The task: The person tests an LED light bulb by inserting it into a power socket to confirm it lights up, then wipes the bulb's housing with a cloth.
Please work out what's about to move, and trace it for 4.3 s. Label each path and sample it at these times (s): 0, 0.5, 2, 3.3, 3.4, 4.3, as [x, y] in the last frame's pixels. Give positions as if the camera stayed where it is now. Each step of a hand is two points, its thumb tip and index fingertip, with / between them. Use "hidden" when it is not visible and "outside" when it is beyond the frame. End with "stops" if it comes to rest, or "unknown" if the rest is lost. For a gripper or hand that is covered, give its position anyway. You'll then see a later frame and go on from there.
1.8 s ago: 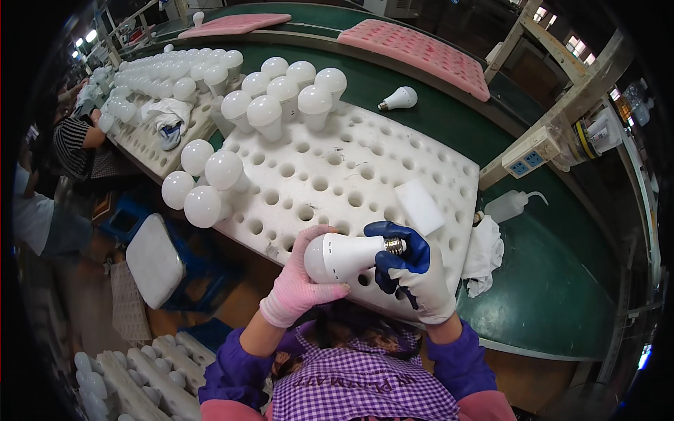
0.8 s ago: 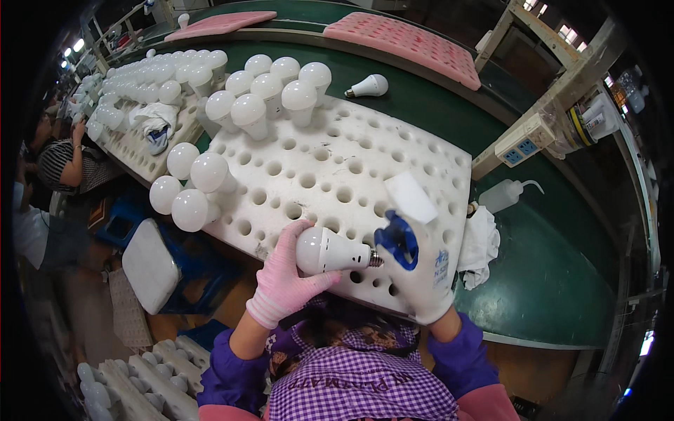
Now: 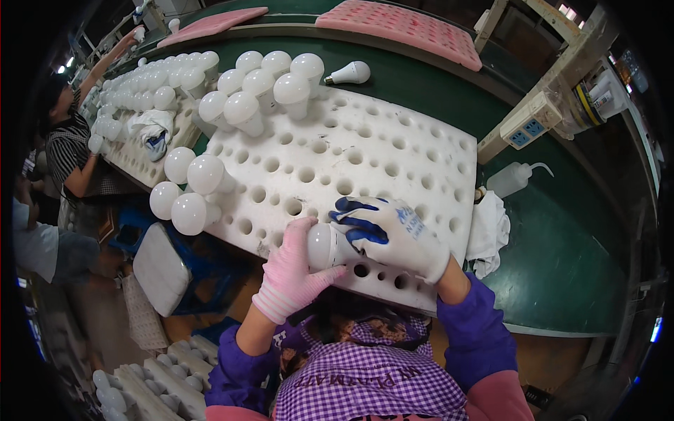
white LED bulb: [331, 246] [333, 257] [353, 250] [348, 220] stops
white LED bulb: hidden hidden hidden [49, 179] [49, 179] [75, 197]
left hand: [340, 271]/[310, 219] [333, 280]/[314, 233] [352, 269]/[336, 225] [118, 190]/[95, 192] [114, 191]/[89, 199] [89, 195]/[69, 184]
right hand: [357, 242]/[340, 216] [352, 244]/[336, 227] [376, 209]/[365, 185] [428, 165]/[433, 141] [429, 165]/[435, 141] [432, 169]/[440, 146]

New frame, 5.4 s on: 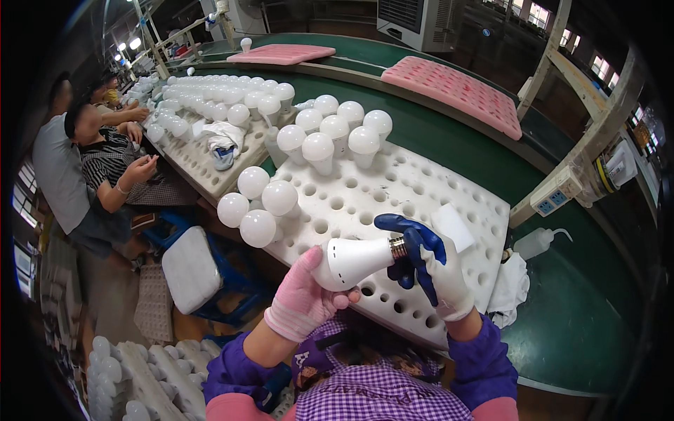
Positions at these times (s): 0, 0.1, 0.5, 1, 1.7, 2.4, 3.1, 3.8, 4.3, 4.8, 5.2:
white LED bulb: [353, 260] [355, 263] [352, 261] [344, 261] [342, 262] [334, 267] [331, 266] [329, 263] [323, 264] stops
left hand: [312, 244]/[351, 248] [311, 243]/[353, 248] [307, 242]/[347, 247] [300, 239]/[348, 244] [305, 244]/[349, 252] [305, 258]/[336, 246] [346, 299]/[324, 237] [337, 293]/[314, 233] [321, 282]/[309, 233] [324, 293]/[309, 233] [317, 284]/[308, 235]
right hand: [406, 235]/[386, 224] [407, 237]/[386, 228] [406, 235]/[385, 225] [387, 237]/[373, 228] [386, 235]/[374, 232] [380, 241]/[370, 237] [378, 245]/[372, 236] [379, 263]/[376, 231] [367, 272]/[371, 239] [375, 263]/[373, 235] [364, 275]/[370, 241]

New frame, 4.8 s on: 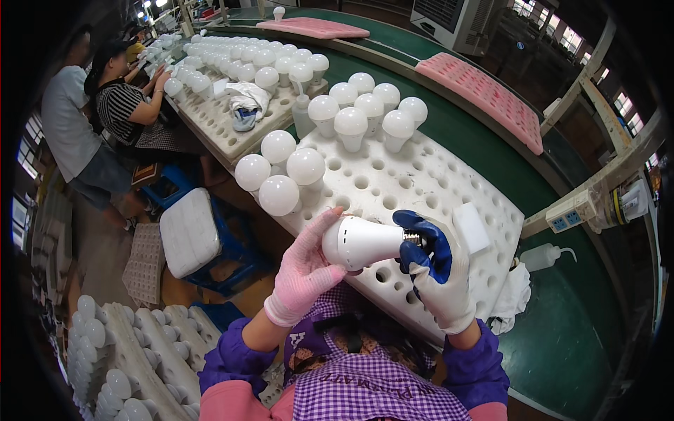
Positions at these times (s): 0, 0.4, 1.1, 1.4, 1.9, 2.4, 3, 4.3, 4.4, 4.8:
white LED bulb: [363, 242] [361, 244] [361, 241] [361, 239] [357, 236] [370, 219] [410, 166] [529, 104] [527, 103] [515, 108]
left hand: [347, 272]/[336, 207] [341, 263]/[335, 210] [354, 274]/[335, 208] [355, 269]/[337, 207] [346, 244]/[339, 208] [357, 226]/[348, 189] [408, 177]/[401, 135] [436, 205]/[436, 190] [435, 206]/[436, 191] [440, 207]/[440, 190]
right hand: [405, 248]/[406, 219] [393, 259]/[403, 224] [406, 246]/[405, 222] [409, 240]/[404, 219] [407, 237]/[396, 217] [404, 241]/[417, 196] [428, 202]/[439, 157] [522, 105]/[543, 96] [520, 103]/[540, 94] [512, 109]/[527, 95]

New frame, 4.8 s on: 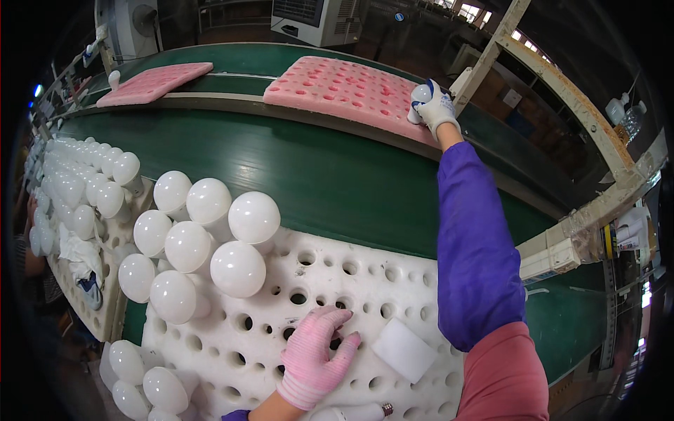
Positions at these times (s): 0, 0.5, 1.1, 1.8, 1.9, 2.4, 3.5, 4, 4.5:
white LED bulb: [353, 415] [353, 415] [353, 415] outside outside outside outside outside outside
white LED bulb: [420, 102] [414, 106] [429, 116] stops
left hand: [357, 338]/[348, 316] [353, 336]/[350, 315] [322, 374]/[311, 334] outside/[324, 410] outside/[327, 415] outside/[344, 420] outside outside outside/[375, 420]
right hand: [417, 105]/[434, 79] [407, 105]/[427, 75] [434, 363]/[447, 325] outside/[422, 394] outside/[414, 402] outside/[395, 419] outside [430, 412]/[433, 383] [488, 381]/[495, 361]

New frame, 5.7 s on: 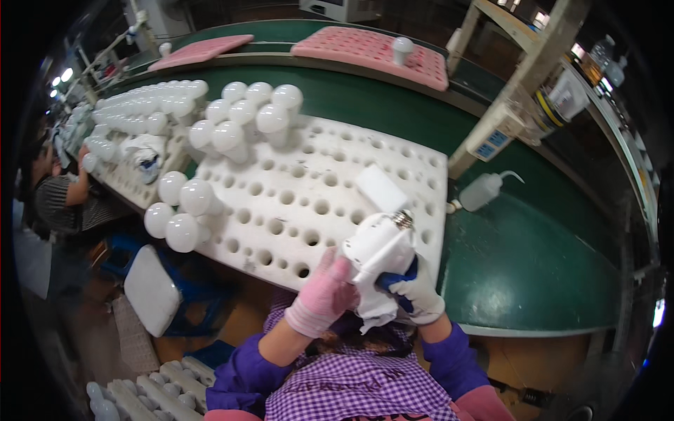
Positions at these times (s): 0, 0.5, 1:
white LED bulb: [373, 244] [396, 247] [385, 255]
white cloth: [381, 282] [394, 270] [386, 277]
left hand: [348, 256]/[360, 243] [373, 281]/[363, 238] [335, 254]/[368, 248]
right hand: [379, 284]/[382, 250] [403, 266]/[403, 240] [376, 298]/[384, 245]

